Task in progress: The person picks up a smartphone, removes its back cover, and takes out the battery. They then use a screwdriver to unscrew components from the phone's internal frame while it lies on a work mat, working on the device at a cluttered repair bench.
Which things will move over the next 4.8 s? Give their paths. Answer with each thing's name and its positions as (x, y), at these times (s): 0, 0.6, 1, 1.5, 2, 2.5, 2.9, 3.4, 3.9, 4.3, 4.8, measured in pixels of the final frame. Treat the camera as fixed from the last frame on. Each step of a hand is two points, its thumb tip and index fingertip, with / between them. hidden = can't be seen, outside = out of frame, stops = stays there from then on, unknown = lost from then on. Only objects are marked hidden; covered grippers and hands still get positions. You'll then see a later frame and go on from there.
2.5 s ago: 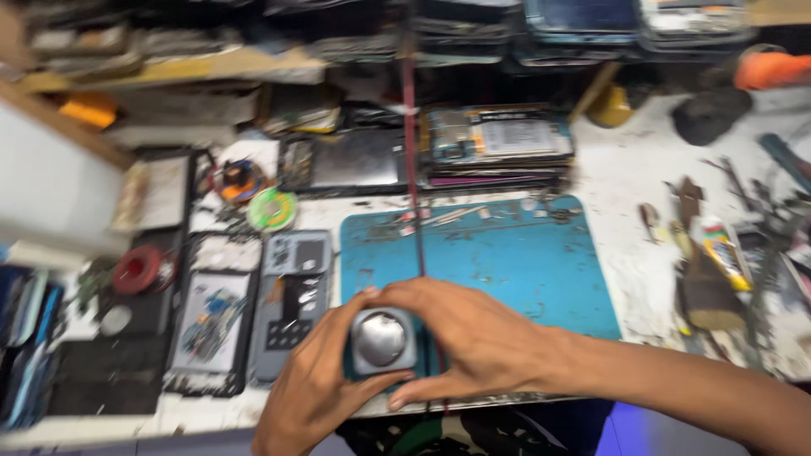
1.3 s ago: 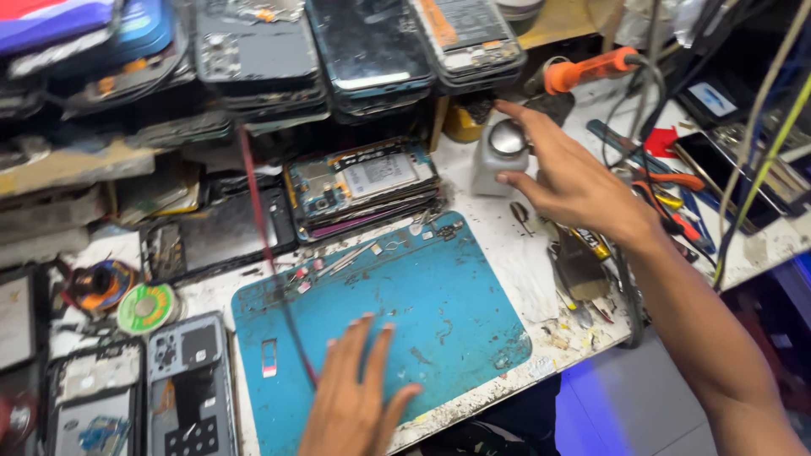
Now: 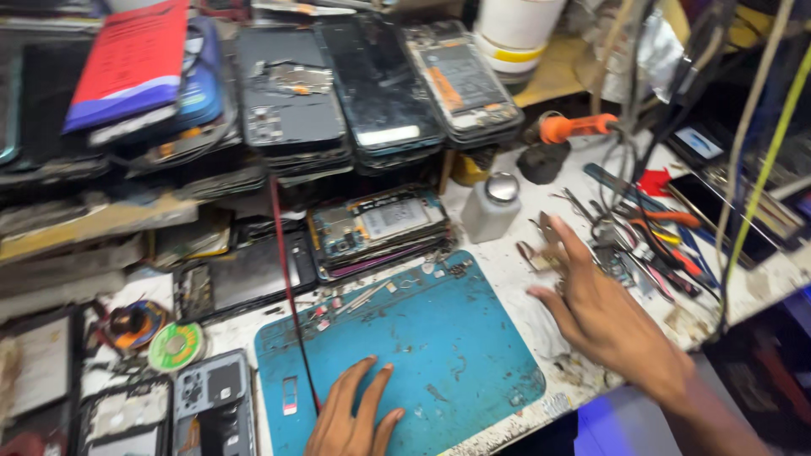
Infinix smartphone: (378, 82) (378, 82) (380, 74) (382, 56) (434, 42) (540, 235) (463, 290) (424, 317) (459, 419) (352, 387) (322, 378)
light blue phone back cover with dark inside: hidden hidden hidden hidden (433, 47) (541, 238) (463, 290) (424, 317) (461, 418) (351, 384) hidden
left hand: (396, 415)/(385, 367) (403, 336)/(406, 281) (383, 226)/(396, 176) (382, 195)/(391, 141) (409, 201)/(395, 129) (377, 245)/(363, 223) (476, 366)/(444, 277) (430, 354)/(412, 301) (443, 446)/(470, 365) (297, 388)/(353, 356) (358, 372)/(302, 353)
right hand: (536, 293)/(559, 210) (397, 174)/(413, 103) (365, 138)/(381, 90) (418, 120)/(404, 71) (489, 85)/(493, 47) (597, 267)/(618, 251) (525, 309)/(498, 306) (489, 356)/(496, 332) (478, 331)/(430, 291) outside/(422, 405) (432, 420)/(420, 406)

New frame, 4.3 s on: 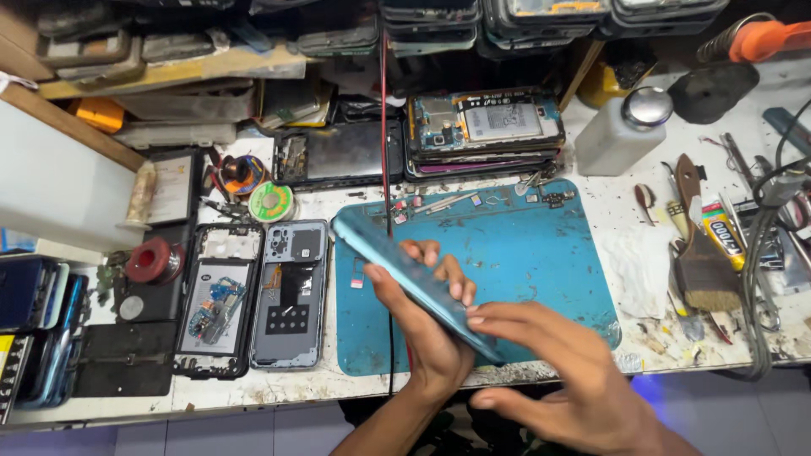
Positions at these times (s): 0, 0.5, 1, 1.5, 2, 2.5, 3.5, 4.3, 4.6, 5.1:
Infinix smartphone: (416, 284) (392, 266) (403, 258) (403, 246) (426, 263) (419, 282) (418, 289) (454, 315) (485, 330) (491, 335)
light blue phone back cover with dark inside: (416, 281) hidden hidden hidden hidden hidden hidden (463, 319) hidden hidden
left hand: (365, 270)/(420, 259) (431, 267)/(377, 240) (461, 259)/(389, 239) (469, 252)/(382, 237) (425, 236)/(426, 244) (436, 282)/(416, 263) (476, 310)/(412, 272) (464, 311)/(465, 291) (505, 359)/(501, 284) (519, 360)/(513, 289)
right hand: (482, 383)/(482, 320) (485, 338)/(477, 322) (480, 332)/(479, 320) (477, 315)/(485, 304) (490, 360)/(486, 337) (496, 396)/(511, 355) (508, 393)/(495, 358) (497, 343)/(506, 305) (534, 307)/(535, 291) (552, 325)/(542, 304)

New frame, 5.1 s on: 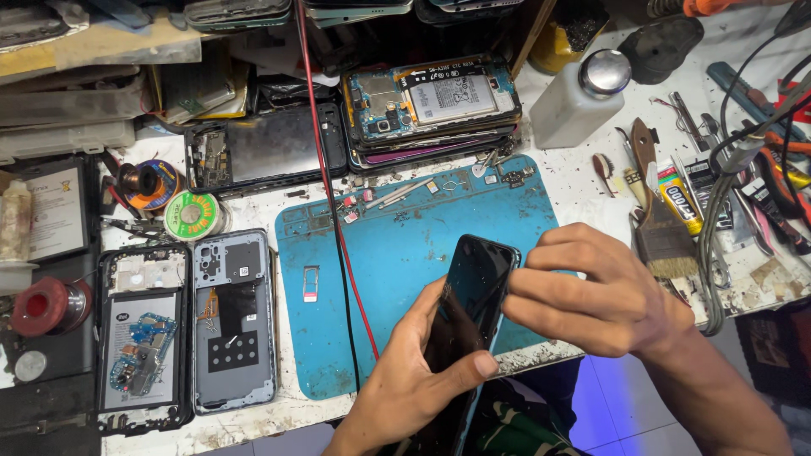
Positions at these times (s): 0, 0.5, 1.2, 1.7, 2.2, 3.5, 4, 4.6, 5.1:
Infinix smartphone: (463, 336) (467, 330) (475, 331) (472, 340) (482, 381) (468, 328) (445, 298) (441, 273) (455, 274)
light blue phone back cover with dark inside: hidden hidden hidden hidden hidden (478, 329) (451, 298) (463, 271) (477, 273)
left hand: (494, 359)/(478, 275) (494, 345)/(486, 276) (501, 364)/(488, 283) (488, 393)/(471, 283) (471, 394)/(464, 316) (468, 391)/(473, 280) (448, 280)/(432, 248) (459, 259)/(410, 234) (472, 254)/(429, 245)
right hand: (523, 312)/(511, 293) (524, 298)/(509, 285) (513, 304)/(532, 267) (507, 355)/(529, 291) (524, 394)/(541, 344) (475, 305)/(478, 267) (488, 280)/(499, 225) (497, 380)/(500, 370) (504, 373)/(491, 363)

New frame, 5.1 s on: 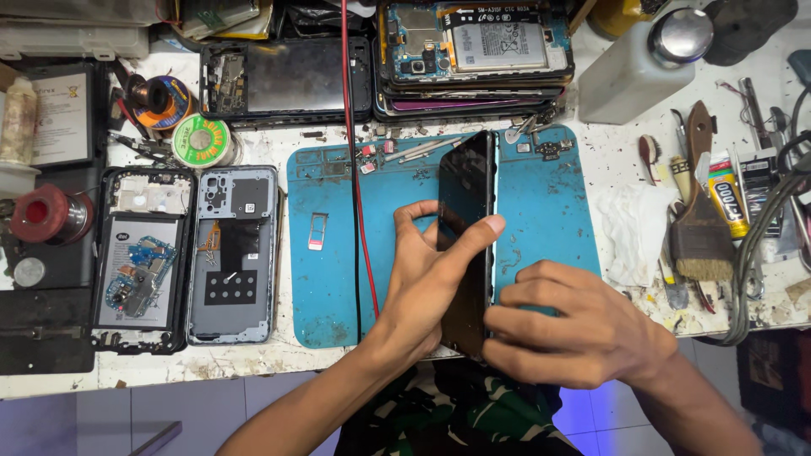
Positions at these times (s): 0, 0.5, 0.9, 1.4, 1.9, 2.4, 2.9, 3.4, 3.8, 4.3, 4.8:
Infinix smartphone: (469, 243) (477, 241) (478, 229) (484, 234) (470, 237) (461, 253) (447, 241) (448, 275) (452, 314) (443, 248) (456, 286)
light blue phone back cover with dark inside: (492, 246) (498, 240) (500, 231) (502, 234) (482, 238) (471, 255) (460, 245) (451, 275) (452, 314) (447, 245) (460, 286)
left hand: (490, 225)/(445, 211) (497, 217)/(461, 205) (500, 204)/(484, 195) (504, 205)/(490, 209) (476, 213)/(471, 198) (464, 223)/(495, 231) (434, 206)/(482, 225) (431, 208)/(501, 232) (413, 214)/(489, 252) (502, 309)/(406, 185) (468, 306)/(460, 218)
right hand: (504, 351)/(492, 339) (496, 367)/(483, 360) (504, 348)/(477, 354) (507, 363)/(481, 364) (519, 351)/(531, 274) (507, 205)/(512, 129) (505, 196)/(510, 146) (525, 277)/(510, 136) (538, 328)/(478, 197) (492, 349)/(476, 214) (531, 252)/(546, 205)

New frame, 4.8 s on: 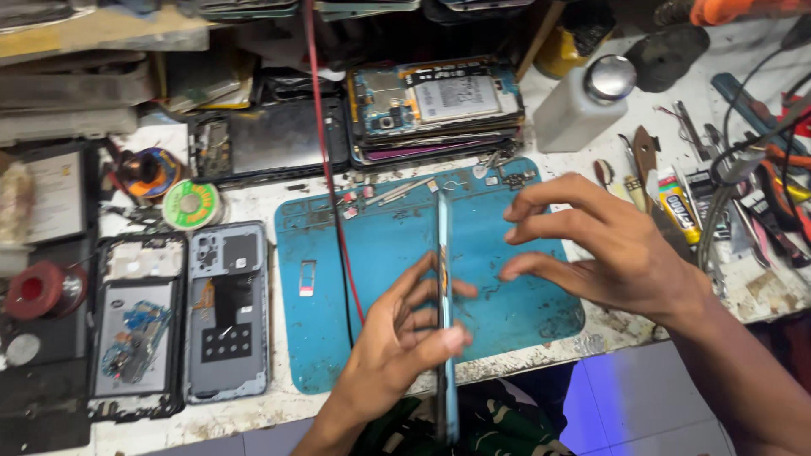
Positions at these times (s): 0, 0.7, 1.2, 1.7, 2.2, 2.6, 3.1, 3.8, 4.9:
Infinix smartphone: (445, 317) (474, 322) (471, 323) (467, 326) (451, 322) (444, 310) (436, 296) (423, 303) (388, 319)
light blue phone back cover with dark inside: (449, 317) hidden hidden (485, 324) (457, 323) (452, 309) (448, 295) (453, 295) (477, 270)
left hand: (457, 336)/(442, 251) (489, 396)/(460, 283) (488, 377)/(465, 274) (470, 377)/(472, 288) (444, 343)/(481, 299) (457, 323)/(448, 263) (454, 308)/(415, 243) (436, 310)/(414, 252) (383, 326)/(408, 253)
right hand: (509, 277)/(516, 234) (522, 296)/(520, 295) (524, 286)/(515, 272) (512, 284)/(512, 244) (495, 291)/(514, 240) (496, 312)/(506, 242) (474, 411)/(474, 328) (487, 409)/(490, 320) (556, 335)/(556, 273)

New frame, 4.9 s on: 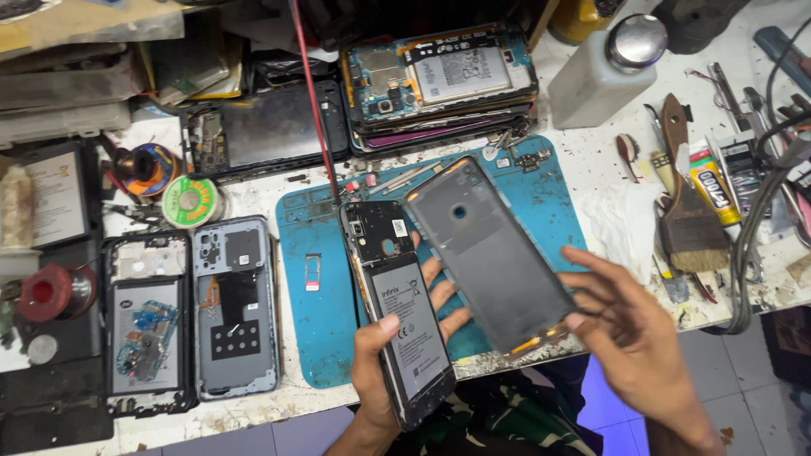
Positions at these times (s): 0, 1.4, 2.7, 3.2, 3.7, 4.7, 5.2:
Infinix smartphone: (397, 310) (358, 324) (390, 310) (365, 338) (341, 318) (345, 291) (360, 270)
light blue phone back cover with dark inside: (489, 256) (470, 275) (473, 266) stops
left hand: (391, 320)/(416, 240) (348, 331)/(360, 264) (344, 308)/(324, 240) (332, 369)/(329, 274) (339, 332)/(288, 274) (393, 312)/(383, 272) (411, 280)/(410, 256)
right hand: (573, 321)/(573, 257) (541, 252)/(514, 220) (451, 383)/(427, 313) (464, 393)/(459, 371) (452, 377)/(447, 345) (461, 344)/(447, 325) (458, 315)/(456, 298)

